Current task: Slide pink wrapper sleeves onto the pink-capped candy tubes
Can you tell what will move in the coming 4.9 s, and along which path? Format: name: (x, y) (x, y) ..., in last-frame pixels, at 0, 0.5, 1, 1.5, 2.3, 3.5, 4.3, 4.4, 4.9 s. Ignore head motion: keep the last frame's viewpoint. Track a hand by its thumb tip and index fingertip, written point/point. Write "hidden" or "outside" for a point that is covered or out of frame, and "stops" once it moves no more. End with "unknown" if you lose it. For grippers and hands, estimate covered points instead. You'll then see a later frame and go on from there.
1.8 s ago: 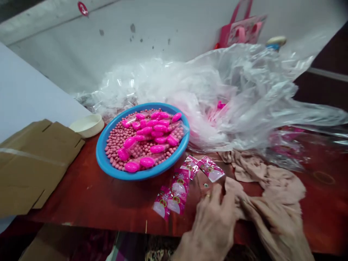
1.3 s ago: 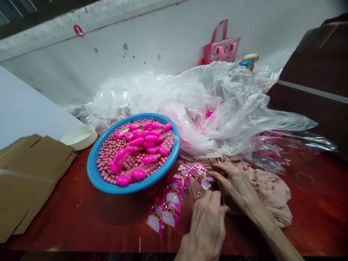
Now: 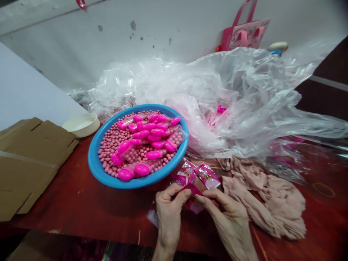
pink printed wrapper sleeve: (192, 196) (181, 199) (165, 203) (140, 208) (152, 211) (171, 205) (170, 213) stops
pink-capped candy tube: (174, 141) (174, 141) (174, 141) (175, 143) (186, 204) (196, 184) stops
left hand: (191, 189)/(191, 198) (178, 187)/(177, 193) (160, 198)/(160, 197) (123, 201)/(128, 203) (141, 196)/(146, 200) (161, 200)/(156, 202) (158, 205)/(159, 218) (159, 204)/(159, 217) (161, 202)/(162, 209)
right hand: (198, 195)/(199, 203) (188, 199)/(189, 197) (182, 206)/(174, 201) (168, 142)/(178, 134) (181, 199)/(192, 190) (182, 204)/(176, 204) (175, 213)/(172, 213) (174, 210)/(173, 202) (176, 210)/(171, 216)

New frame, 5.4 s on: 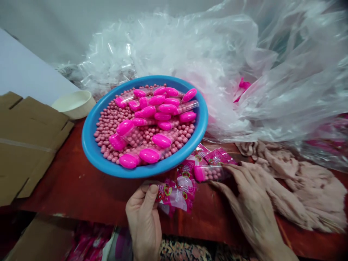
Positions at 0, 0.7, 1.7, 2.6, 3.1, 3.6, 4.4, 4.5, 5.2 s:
pink-capped candy tube: (212, 173) (213, 177) (212, 179) (200, 205) (198, 209) (194, 206) (191, 206) stops
left hand: (157, 185)/(155, 189) (162, 187)/(156, 187) (157, 184)/(155, 184) (161, 185)/(158, 186) (162, 186)/(159, 187) (164, 184)/(169, 182) (174, 201)/(177, 188) (174, 203)/(176, 187) (176, 217)/(184, 202)
right hand: (220, 180)/(222, 165) (216, 181)/(220, 170) (213, 184)/(217, 171) (204, 210)/(202, 194) (206, 208)/(197, 200) (202, 213)/(196, 196) (198, 212)/(191, 194) (198, 212)/(191, 195) (196, 215)/(189, 195)

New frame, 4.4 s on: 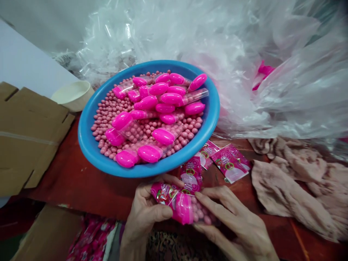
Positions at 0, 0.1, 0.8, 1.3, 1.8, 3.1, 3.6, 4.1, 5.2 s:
pink printed wrapper sleeve: (170, 197) (169, 197) (172, 201) (173, 190) (176, 183) (188, 183) (196, 185) (204, 189) (215, 184)
pink-capped candy tube: (195, 210) (194, 210) (194, 211) (196, 203) (198, 200) (212, 211) (215, 218) (217, 225) (221, 222)
left hand: (176, 206)/(179, 189) (175, 207)/(178, 188) (178, 223)/(187, 205) (180, 208)/(178, 175) (184, 191)/(162, 164) (195, 194)/(200, 185) (205, 208)/(207, 197) (215, 218)/(223, 205) (216, 205)/(220, 201)
right hand: (202, 216)/(195, 197) (202, 216)/(195, 197) (200, 218)/(193, 198) (202, 213)/(198, 192) (206, 209)/(204, 192) (210, 212)/(204, 200) unknown

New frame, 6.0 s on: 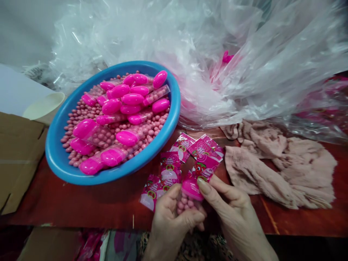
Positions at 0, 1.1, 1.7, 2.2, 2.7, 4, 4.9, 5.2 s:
pink printed wrapper sleeve: (202, 173) (212, 183) (264, 219) (236, 220) (203, 154) (223, 151) (204, 173) (204, 173)
pink-capped candy tube: (188, 199) (187, 198) (220, 200) (207, 196) (209, 202) (208, 199) (197, 199) (251, 215)
left hand: (206, 209)/(197, 200) (200, 202)/(198, 201) (232, 196)/(249, 193) (210, 195)/(224, 185) (207, 199)/(229, 201) (211, 195)/(205, 176) (202, 195)/(186, 181) (201, 195)/(200, 184)
right hand: (195, 184)/(201, 207) (189, 190)/(183, 177) (258, 212)/(223, 186) (216, 206)/(203, 182) (198, 163)/(210, 187) (215, 152)/(201, 172) (221, 199)/(212, 184) (244, 211)/(230, 204)

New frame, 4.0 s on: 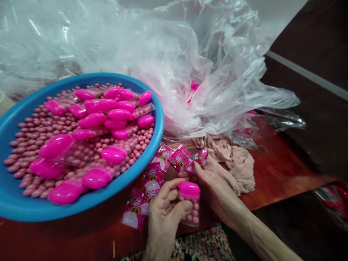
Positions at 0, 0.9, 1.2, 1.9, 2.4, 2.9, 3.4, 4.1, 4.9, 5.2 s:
pink printed wrapper sleeve: (197, 160) (184, 180) (184, 180) (190, 184) (179, 189) (175, 191) (180, 194) (179, 189) (183, 187) (183, 186)
pink-capped candy tube: (189, 203) (181, 205) (218, 208) (210, 190) (207, 209) (210, 195) (204, 205) (207, 201) (208, 210) (209, 210)
left hand: (192, 198)/(185, 183) (185, 200)/(170, 190) (185, 200)/(182, 191) (189, 187)/(186, 191) (175, 182)/(173, 184) (168, 183)/(163, 182) (172, 185)/(171, 178) (187, 193)/(166, 173) (199, 198)/(191, 197) (196, 195)/(192, 194)
right hand: (192, 161)/(182, 179) (199, 200)/(191, 189) (214, 206)/(203, 203) (207, 190)/(197, 194) (198, 216)/(194, 202) (209, 191)/(200, 201) (194, 203)/(184, 193) (193, 202)/(192, 195) (195, 213)/(195, 180) (195, 213)/(199, 175)

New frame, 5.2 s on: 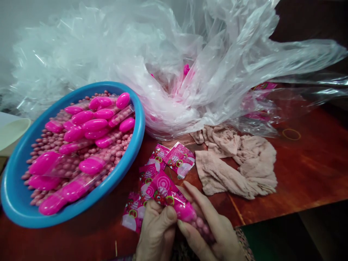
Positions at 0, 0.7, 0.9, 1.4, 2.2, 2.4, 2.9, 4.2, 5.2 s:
pink-capped candy tube: (196, 220) (198, 219) (193, 220) (195, 227) (187, 213) (186, 213) (189, 211) (187, 214) (178, 208)
left hand: (178, 203)/(179, 201) (187, 215)/(187, 213) (184, 212)/(186, 210) (186, 222)/(183, 207) (181, 210)/(188, 204) (172, 200)/(179, 202) (167, 199)/(174, 210) (164, 192)/(172, 208) unknown
right hand: (182, 222)/(185, 179) (187, 221)/(184, 182) (180, 226)/(180, 183) (186, 225)/(183, 186) (177, 207)/(182, 177) (173, 211)/(181, 176) (177, 208)/(174, 180) (180, 218)/(178, 180) (180, 195)/(177, 184)

